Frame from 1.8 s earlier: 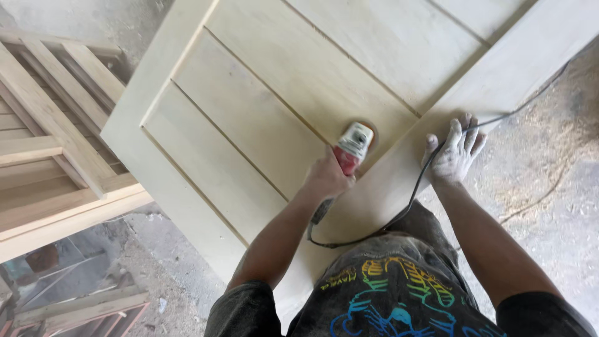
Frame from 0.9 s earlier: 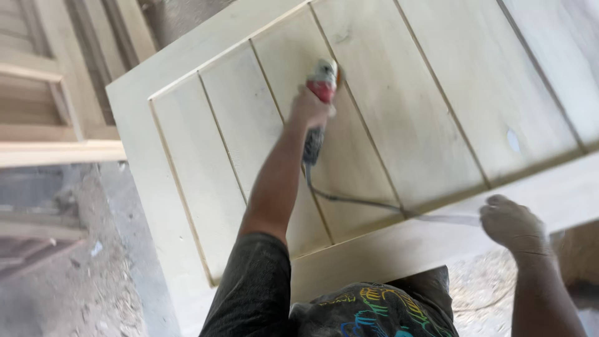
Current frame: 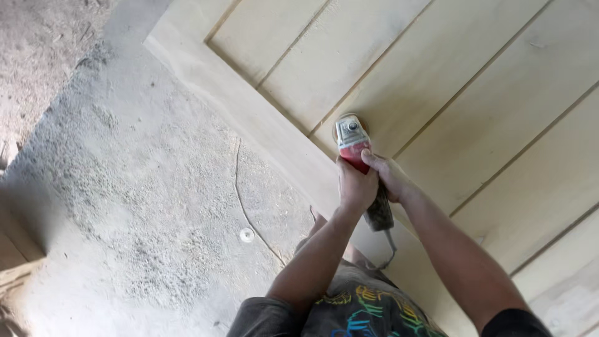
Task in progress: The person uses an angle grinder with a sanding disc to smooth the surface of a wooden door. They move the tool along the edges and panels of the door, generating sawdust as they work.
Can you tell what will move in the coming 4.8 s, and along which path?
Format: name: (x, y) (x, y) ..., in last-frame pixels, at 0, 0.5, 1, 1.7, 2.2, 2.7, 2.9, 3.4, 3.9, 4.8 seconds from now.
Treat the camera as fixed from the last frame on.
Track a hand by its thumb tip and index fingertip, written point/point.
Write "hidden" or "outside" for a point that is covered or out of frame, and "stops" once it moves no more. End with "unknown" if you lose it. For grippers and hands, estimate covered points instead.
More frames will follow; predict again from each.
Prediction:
red and silver corded angle grinder: (361, 168) (376, 147) (426, 99) (368, 150) (403, 125) (460, 57) (486, 38) (451, 106) (391, 181) (459, 138)
left hand: (373, 156)/(346, 149) (388, 137)/(357, 147) (442, 89)/(404, 97) (379, 138)/(350, 148) (416, 114)/(383, 123) (481, 47)/(437, 56) (507, 29)/(458, 39) (471, 101)/(429, 106) (402, 169)/(372, 176) (478, 133)/(438, 136)
right hand: (364, 144)/(349, 149) (372, 129)/(366, 145) (434, 73)/(413, 95) (367, 130)/(356, 143) (404, 102)/(391, 118) (473, 28)/(455, 46) (502, 6)/(474, 25) (464, 83)/(437, 94) (393, 162)/(379, 170) (469, 118)/(444, 130)

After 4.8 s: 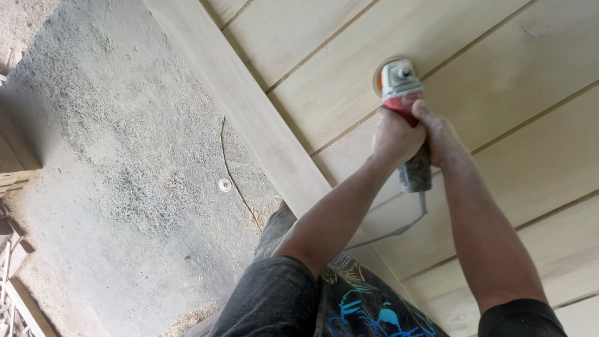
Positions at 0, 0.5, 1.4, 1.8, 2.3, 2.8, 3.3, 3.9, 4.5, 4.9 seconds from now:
red and silver corded angle grinder: (407, 122) (339, 166) (383, 92) (374, 94) (293, 109) (356, 19) outside (307, 43) (284, 26) outside
left hand: (425, 120)/(389, 116) (349, 159)/(324, 158) (397, 83)/(368, 78) (387, 87)/(362, 83) (302, 96)/(296, 91) (369, 10)/(343, 8) outside (313, 28)/(305, 25) (290, 14)/(280, 17) outside
right hand: (418, 101)/(399, 111) (340, 150)/(331, 154) (391, 66)/(375, 80) (382, 70)/(365, 81) (288, 85)/(284, 94) outside/(348, 8) outside (302, 13)/(298, 34) outside/(277, 21) outside

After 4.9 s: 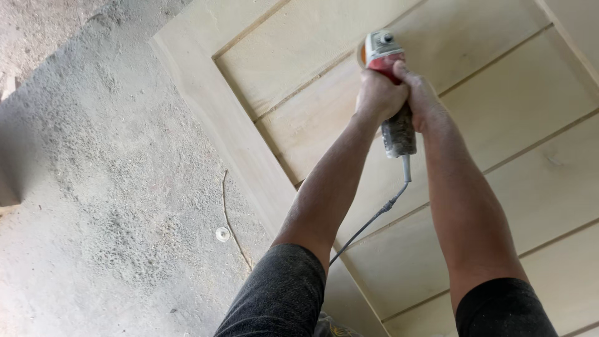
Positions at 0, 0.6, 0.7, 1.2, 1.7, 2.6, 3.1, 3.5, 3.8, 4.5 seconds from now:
red and silver corded angle grinder: (391, 89) (360, 126) (341, 150) (291, 156) (295, 178) (373, 161) (462, 119) (372, 169) (311, 192) (423, 58)
left hand: (408, 81)/(375, 76) (374, 124)/(341, 118) (354, 143)/(324, 140) (298, 150)/(278, 152) (302, 170)/(280, 171) (387, 156)/(358, 150) (481, 125)/(439, 108) (385, 170)/(356, 158) (322, 184)/(296, 178) (445, 58)/(411, 34)
right hand: (399, 63)/(383, 76) (371, 106)/(352, 109) (350, 130)/(334, 134) (287, 139)/(284, 146) (289, 160)/(286, 165) (380, 142)/(362, 146) (479, 97)/(450, 102) (380, 154)/(362, 156) (312, 177)/(305, 182) (463, 169)/(492, 162)

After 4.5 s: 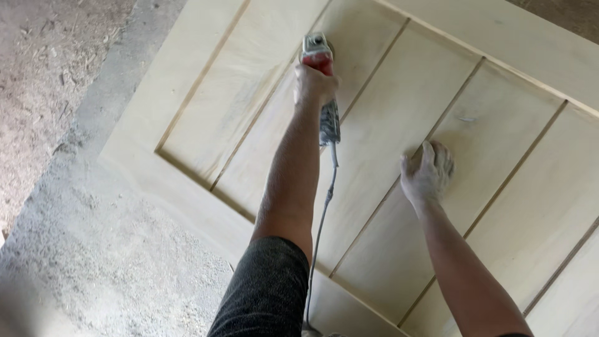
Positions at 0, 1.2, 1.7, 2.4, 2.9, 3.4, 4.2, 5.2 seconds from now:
red and silver corded angle grinder: (321, 84) (312, 47) (330, 37) (365, 55) (299, 68) (219, 176) (229, 107) (199, 148)
left hand: (336, 78)/(303, 70) (321, 59)/(302, 29) (338, 46)/(318, 14) (376, 59)/(355, 30) (312, 70)/(286, 56) (228, 171)/(203, 171) (233, 103)/(216, 110) (196, 136)/(184, 151)
right hand: (399, 157)/(418, 141) (402, 156)/(428, 139) (400, 154)/(427, 137) (403, 157)/(426, 140) (404, 157)/(424, 144) (264, 163)/(262, 163) (223, 93)/(223, 104) (188, 134)/(199, 145)

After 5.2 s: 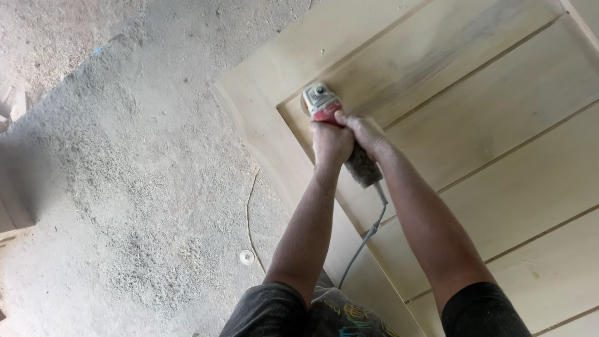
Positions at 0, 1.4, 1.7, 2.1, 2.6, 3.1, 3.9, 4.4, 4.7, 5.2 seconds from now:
red and silver corded angle grinder: (339, 132) (336, 157) (331, 178) (336, 186) (346, 166) (443, 119) (411, 95) (352, 146) (403, 95) (451, 55)
left hand: (348, 121)/(319, 127) (346, 149)/(318, 152) (344, 172)/(318, 171) (344, 181)/(318, 180) (358, 155)/(332, 157) (463, 111)/(422, 109) (427, 85)/(390, 81) (362, 136)/(330, 139) (417, 81)/(381, 86) (475, 48)/(432, 43)
right hand: (338, 115)/(334, 126) (338, 142)/(332, 147) (334, 163)/(327, 166) (338, 173)/(331, 173) (351, 149)/(344, 152) (456, 101)/(434, 109) (421, 72)/(400, 81) (353, 127)/(345, 138) (408, 70)/(392, 83) (466, 30)/(444, 44)

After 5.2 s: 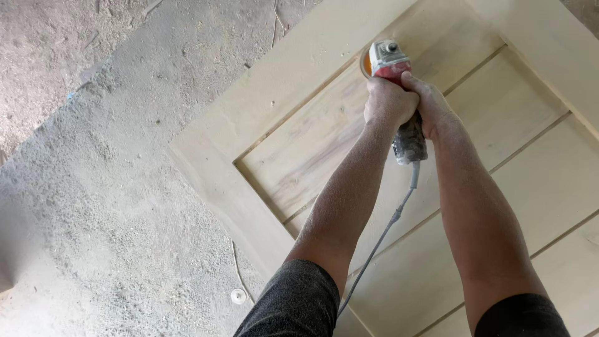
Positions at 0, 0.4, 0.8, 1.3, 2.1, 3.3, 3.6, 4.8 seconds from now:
red and silver corded angle grinder: (398, 95) (362, 150) (307, 226) (333, 214) (308, 249) (334, 288) (336, 272) (477, 186)
left hand: (417, 89)/(377, 84) (377, 148)/(342, 142) (316, 215)/(290, 215) (346, 212)/(318, 211) (319, 243)/(297, 240) (347, 300)/(345, 273) (348, 279)/(342, 250) (478, 204)/(494, 173)
right hand: (406, 72)/(390, 83) (369, 132)/(351, 137) (306, 208)/(300, 206) (337, 204)/(327, 205) (311, 238)/(305, 235) outside/(328, 310) outside/(319, 306) (371, 304)/(405, 316)

